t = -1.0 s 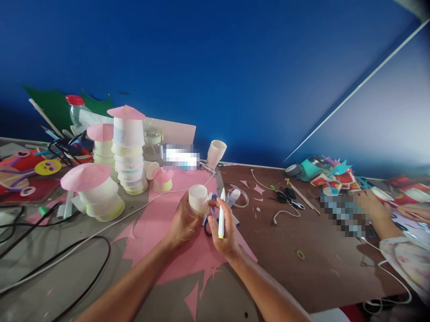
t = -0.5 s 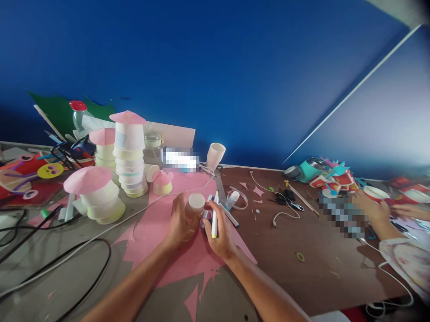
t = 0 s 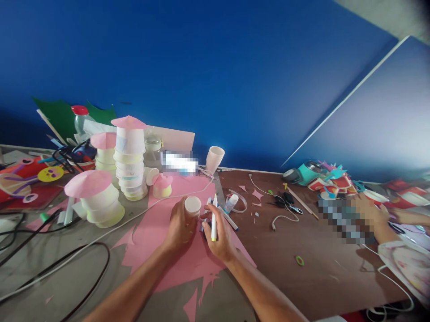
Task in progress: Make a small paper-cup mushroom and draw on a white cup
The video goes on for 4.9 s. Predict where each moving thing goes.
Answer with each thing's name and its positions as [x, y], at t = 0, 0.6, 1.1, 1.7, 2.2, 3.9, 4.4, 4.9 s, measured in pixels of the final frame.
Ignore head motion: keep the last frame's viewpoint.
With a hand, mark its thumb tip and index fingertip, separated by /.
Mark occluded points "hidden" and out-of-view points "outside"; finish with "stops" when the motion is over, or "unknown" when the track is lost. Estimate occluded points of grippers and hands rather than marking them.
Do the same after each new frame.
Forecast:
small white paper cup: [192, 209] [188, 208] [185, 207] stops
white marker with yellow end: [214, 218] [207, 222] [205, 221] [205, 222] [204, 221] [232, 220] [228, 219] [218, 221]
left hand: [193, 215]/[189, 199] [189, 215]/[182, 195] [187, 212]/[177, 192] stops
right hand: [206, 222]/[207, 206] [203, 224]/[197, 213] [203, 227]/[195, 213] [203, 227]/[194, 215] [202, 229]/[195, 215] [224, 217]/[229, 204] [221, 217]/[224, 203] [214, 220]/[211, 204]

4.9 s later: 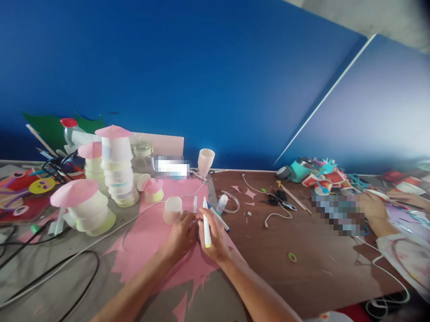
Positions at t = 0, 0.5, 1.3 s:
left hand: [195, 221]/[201, 220] [159, 206]/[171, 202] [156, 208]/[156, 200]
right hand: [203, 222]/[199, 207] [205, 219]/[202, 208] [197, 226]/[190, 214]

